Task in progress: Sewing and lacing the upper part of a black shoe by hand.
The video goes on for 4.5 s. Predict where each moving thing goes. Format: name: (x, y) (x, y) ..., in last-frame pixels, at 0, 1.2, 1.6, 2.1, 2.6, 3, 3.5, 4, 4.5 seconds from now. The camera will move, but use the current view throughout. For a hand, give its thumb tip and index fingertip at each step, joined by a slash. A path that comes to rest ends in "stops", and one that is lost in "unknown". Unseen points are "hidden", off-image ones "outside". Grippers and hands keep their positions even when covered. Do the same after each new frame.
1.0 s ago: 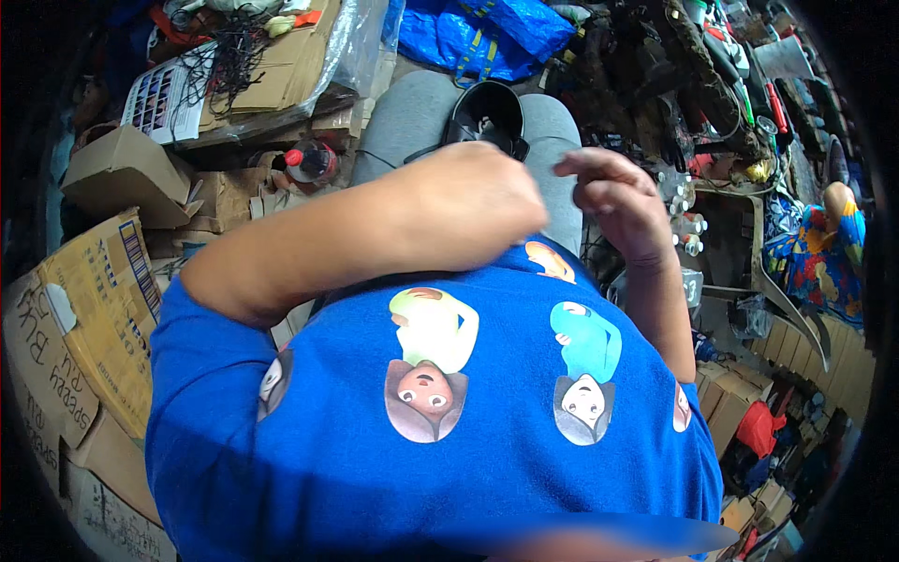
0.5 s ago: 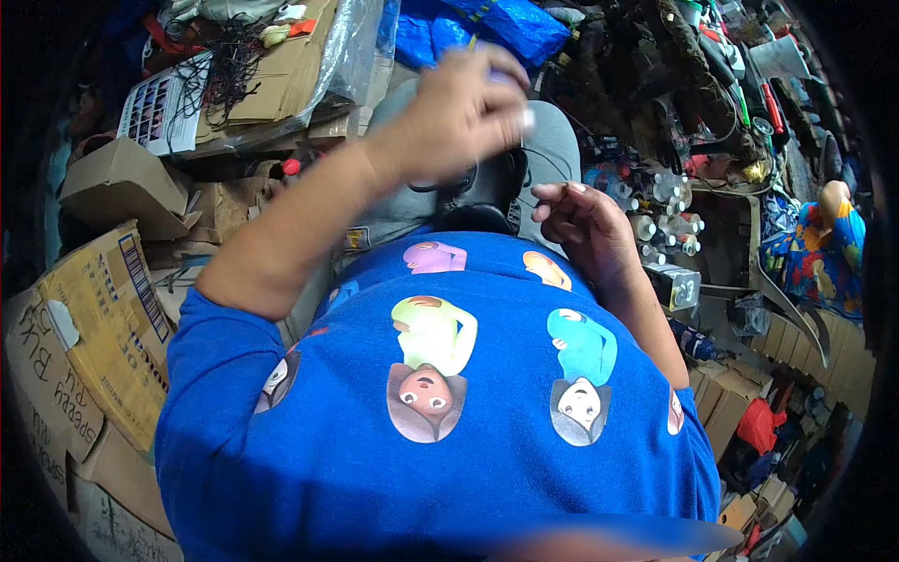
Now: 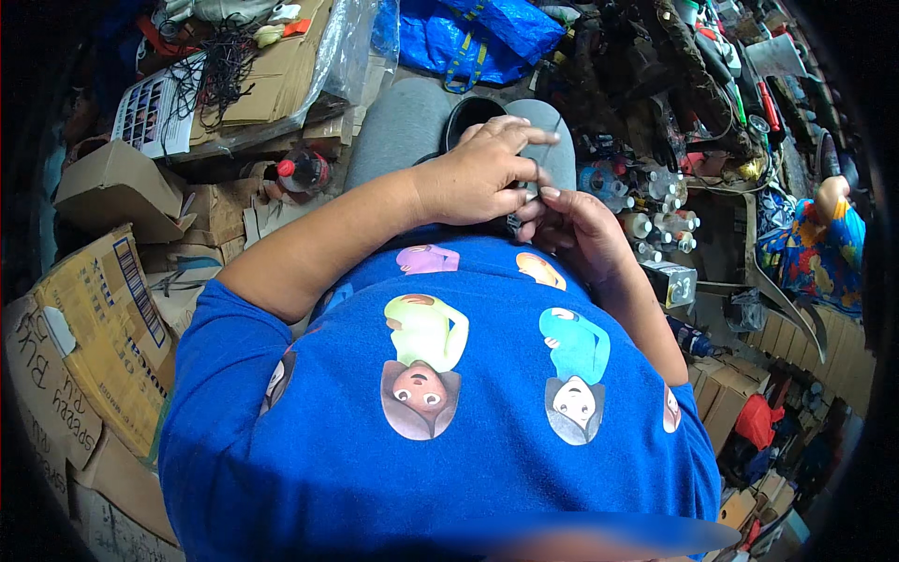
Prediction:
black leather shoe: (475, 124) (475, 124) (495, 167) (492, 155) stops
blue-handled scissors: hidden hidden hidden hidden hidden hidden (678, 196) (591, 240) (559, 218)
thin black sewing thread: (534, 192) (464, 181) (483, 180) (521, 187) (571, 198) (571, 198) (499, 166) (473, 163) (492, 180)
left hand: (524, 194)/(547, 178) (351, 155)/(325, 158) (341, 106)/(319, 114) (533, 264)/(511, 239) (322, 144)/(335, 131) (446, 136)/(461, 113) (434, 176)/(431, 173) (442, 156)/(441, 131) (490, 189)/(488, 176)
right hand: (554, 188)/(526, 212) (578, 235)/(588, 256) (597, 240)/(609, 261) (672, 229)/(659, 228) (660, 148)/(669, 153) (653, 149)/(664, 155) (679, 196)/(670, 189) (624, 290)/(587, 244) (581, 254)/(554, 228)

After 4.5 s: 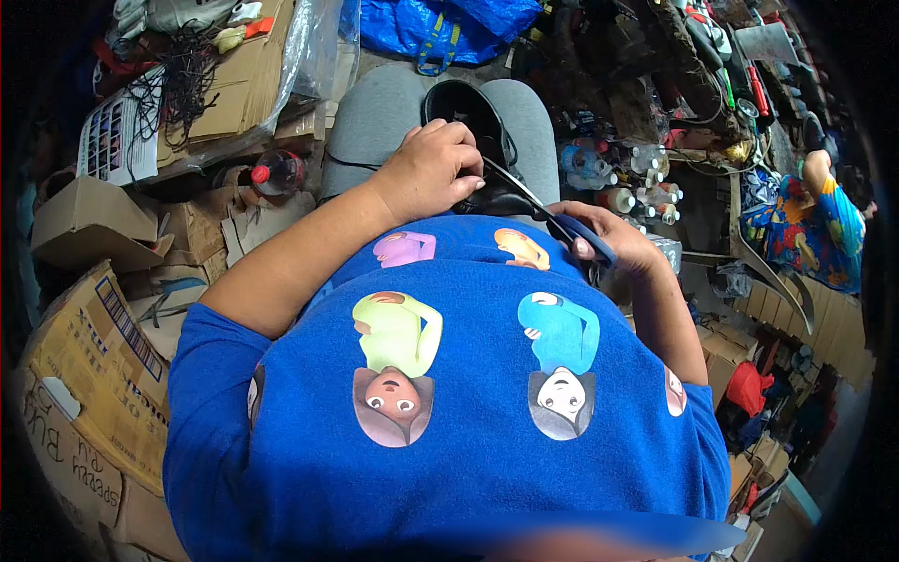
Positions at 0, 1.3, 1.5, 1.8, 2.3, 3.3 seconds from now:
black leather shoe: (475, 143) (468, 138) (476, 143) (473, 148) (476, 140) (557, 148)
blue-handled scissors: (548, 212) (539, 203) (553, 209) (653, 171) hidden hidden
thin black sewing thread: (478, 178) (481, 188) (476, 179) (409, 144) hidden hidden
left hand: (475, 185)/(472, 171) (472, 193)/(470, 184) (460, 182)/(459, 174) (394, 149)/(392, 146) (440, 180)/(443, 173) (508, 176)/(522, 167)
right hand: (573, 252)/(541, 220) (546, 224)/(530, 209) (572, 245)/(552, 216) (660, 191)/(651, 171) (629, 124)/(632, 120) (615, 162)/(598, 148)

